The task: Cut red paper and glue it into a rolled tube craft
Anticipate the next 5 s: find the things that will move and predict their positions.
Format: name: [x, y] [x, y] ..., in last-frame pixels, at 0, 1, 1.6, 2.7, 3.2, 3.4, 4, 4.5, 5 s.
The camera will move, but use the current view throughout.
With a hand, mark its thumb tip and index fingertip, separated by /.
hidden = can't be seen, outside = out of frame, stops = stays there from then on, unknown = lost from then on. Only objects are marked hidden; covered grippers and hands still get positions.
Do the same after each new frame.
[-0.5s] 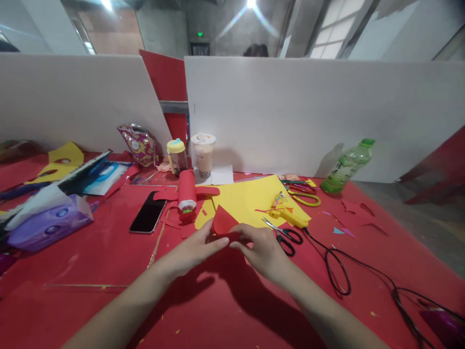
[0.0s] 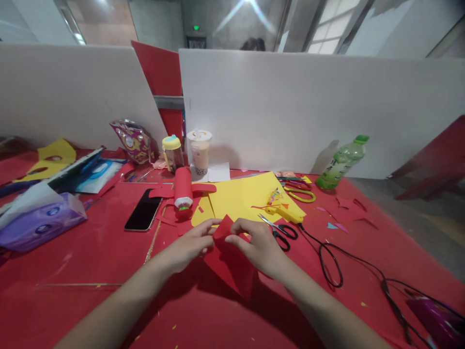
folded red paper sheet: [231, 257] [229, 262] [222, 304] [214, 300] [225, 274] [229, 276] [232, 273] [211, 266] [202, 252]
left hand: [220, 240]/[223, 222] [211, 235]/[210, 243] [220, 252]/[218, 263] [221, 246]/[217, 255] [215, 232]/[215, 237] [216, 232]/[215, 234] [224, 239]/[221, 246] [195, 212]/[193, 217] [197, 213]/[195, 218]
right hand: [226, 237]/[234, 242] [252, 214]/[252, 213] [224, 250]/[225, 255] [224, 248]/[230, 253] [247, 222]/[232, 230] [234, 233]/[231, 229] [231, 244]/[228, 251] [239, 249]/[239, 255] [233, 235]/[228, 227]

